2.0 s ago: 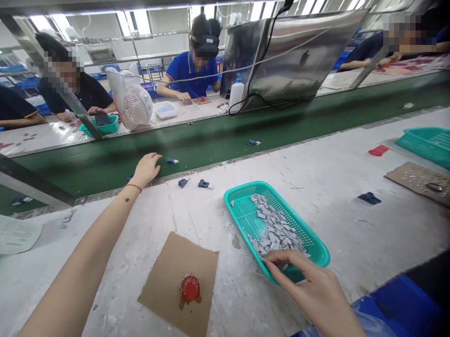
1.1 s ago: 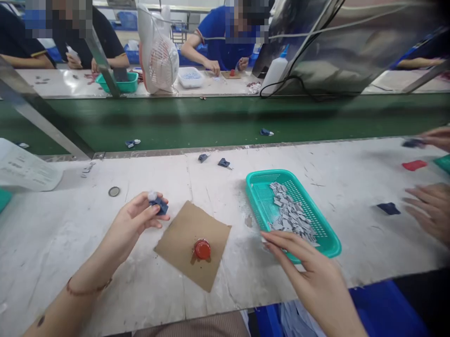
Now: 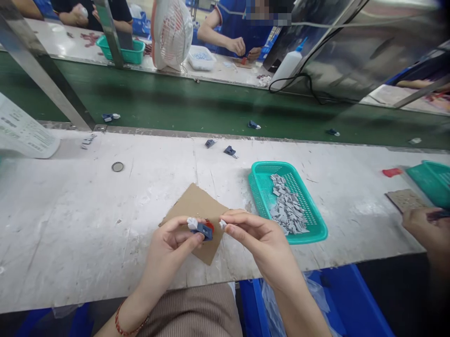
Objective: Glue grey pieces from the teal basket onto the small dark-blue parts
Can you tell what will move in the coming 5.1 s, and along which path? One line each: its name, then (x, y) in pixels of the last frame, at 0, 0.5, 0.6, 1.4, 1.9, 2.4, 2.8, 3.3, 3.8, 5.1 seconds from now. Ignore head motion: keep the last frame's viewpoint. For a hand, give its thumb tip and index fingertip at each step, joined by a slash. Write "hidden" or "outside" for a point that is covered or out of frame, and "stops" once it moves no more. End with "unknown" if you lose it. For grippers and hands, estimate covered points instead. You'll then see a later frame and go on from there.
dark-blue part with grey tip: (202, 228) (207, 229) (207, 229) (198, 219) (157, 153) (176, 118) (164, 120) (164, 120) hidden hidden
dark-blue part with grey tip: (255, 125) (255, 125) (255, 125) (255, 125) (255, 125) (255, 125) (251, 107) (229, 150) (208, 224) (209, 226)
small grey piece: (223, 224) (214, 230) (214, 230) (201, 226) hidden hidden hidden hidden hidden hidden
small grey piece: hidden hidden hidden hidden hidden hidden (282, 196) (211, 222) (231, 221) hidden
left hand: (204, 230)/(203, 223) (211, 233)/(208, 223) (211, 234)/(209, 224) (209, 224)/(202, 206) (167, 156)/(157, 149) (180, 121)/(179, 116) (212, 123)/(214, 123) (187, 156)/(191, 154) (203, 224)/(203, 216) (208, 225)/(204, 210)
right hand: (225, 225)/(223, 221) (216, 230)/(209, 226) (216, 231)/(208, 228) (223, 229)/(213, 229) (284, 192)/(276, 192) (281, 195)/(275, 196) (289, 201)/(282, 197) (219, 229)/(211, 233) (233, 222)/(229, 218) (239, 235)/(228, 231)

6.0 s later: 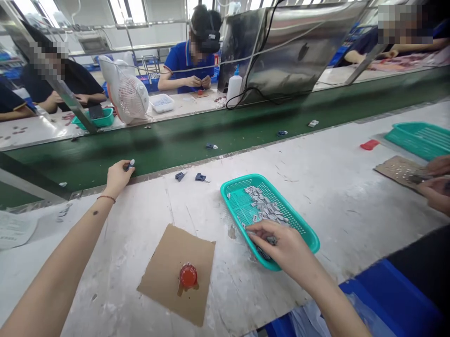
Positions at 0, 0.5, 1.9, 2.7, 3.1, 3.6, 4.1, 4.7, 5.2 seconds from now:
dark-blue part with grey tip: (211, 147) (211, 147) (133, 296) (154, 300) (152, 303) (145, 295) (97, 283) (136, 164) (150, 161)
small grey piece: (244, 226) (247, 229) (180, 277) (164, 297) (163, 302) hidden hidden hidden hidden
left hand: (134, 168)/(133, 165) (191, 153)/(194, 145) (151, 292)/(153, 281) (171, 302)/(169, 290) (170, 300)/(170, 283) (168, 289)/(169, 266) (134, 257)/(130, 241) (143, 167)/(141, 164) (193, 155)/(195, 152)
right hand: (252, 231)/(246, 232) (256, 237)/(247, 234) (182, 277)/(177, 285) (163, 300)/(164, 295) (162, 307)/(163, 297) (176, 298)/(168, 297) (256, 220)/(253, 216) (251, 217)/(245, 211) (249, 220)/(249, 227)

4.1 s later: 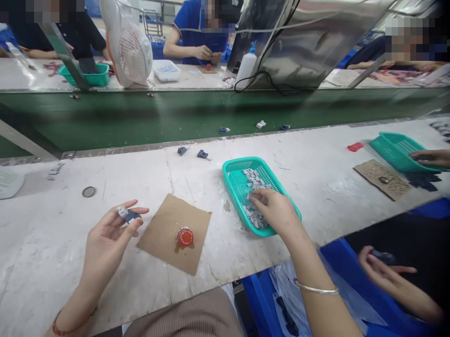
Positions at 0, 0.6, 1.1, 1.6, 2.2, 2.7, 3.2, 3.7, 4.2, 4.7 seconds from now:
dark-blue part with grey tip: (129, 215) (151, 122) (168, 119) (168, 119) hidden hidden hidden hidden hidden hidden
dark-blue part with grey tip: (224, 130) (224, 130) (224, 130) (212, 113) (154, 192) (134, 247) (155, 256) (155, 259) stops
small grey piece: hidden hidden hidden hidden hidden hidden (244, 195) (208, 236) (214, 233) (215, 239)
left hand: (142, 215)/(136, 201) (146, 135)/(144, 132) (199, 131)/(201, 128) (202, 121)/(201, 119) (150, 190)/(148, 187) (137, 243)/(141, 236) (157, 256)/(155, 250) (157, 256)/(155, 253) (159, 257)/(157, 253) (160, 258)/(157, 254)
right hand: (253, 197)/(250, 194) (248, 195)/(243, 189) (246, 197)/(246, 202) (251, 198)/(240, 200) (248, 200)/(244, 203) (244, 197)/(241, 197) (249, 200)/(243, 199) (213, 235)/(208, 235) (218, 233)/(216, 238) (220, 241)/(214, 244)

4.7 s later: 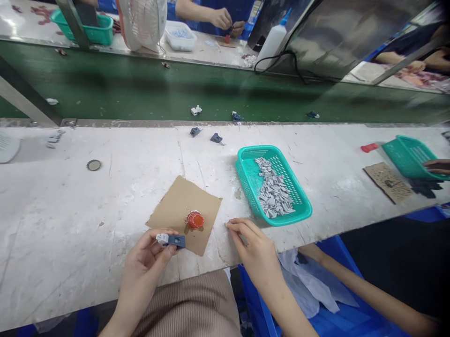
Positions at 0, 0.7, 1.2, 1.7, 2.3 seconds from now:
dark-blue part with grey tip: (172, 241) (171, 240) (185, 229) (185, 231) (186, 222)
small grey piece: (226, 225) (195, 220) (199, 224) (192, 235) (192, 231)
left hand: (176, 240)/(172, 235) (173, 241)/(173, 234) (187, 231)/(189, 218) (188, 233)/(189, 220) (186, 225)/(187, 200)
right hand: (232, 228)/(225, 230) (198, 219)/(192, 224) (200, 225)/(201, 223) (190, 239)/(191, 238) (195, 232)/(197, 227)

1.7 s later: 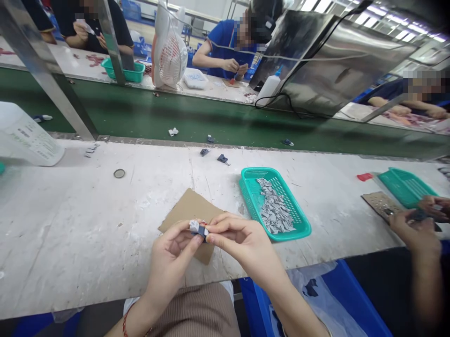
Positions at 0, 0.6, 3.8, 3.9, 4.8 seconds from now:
dark-blue part with grey tip: (199, 230) (205, 221) (146, 127) (140, 127) (114, 120)
dark-blue part with grey tip: (288, 142) (288, 142) (288, 142) (288, 142) (277, 113)
left hand: (202, 232)/(202, 222) (201, 224)/(201, 206) (149, 127)/(144, 121) (145, 130)/(141, 125) (234, 131)/(232, 126)
right hand: (205, 234)/(205, 235) (210, 227)/(211, 225) unknown

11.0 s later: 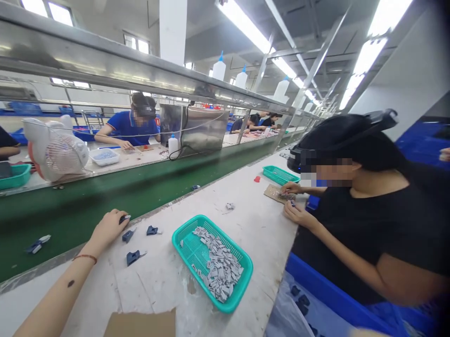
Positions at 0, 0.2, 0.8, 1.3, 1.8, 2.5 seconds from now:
dark-blue part with grey tip: (124, 219) (119, 222) (75, 318) outside outside outside
small grey piece: hidden hidden hidden (191, 286) outside outside

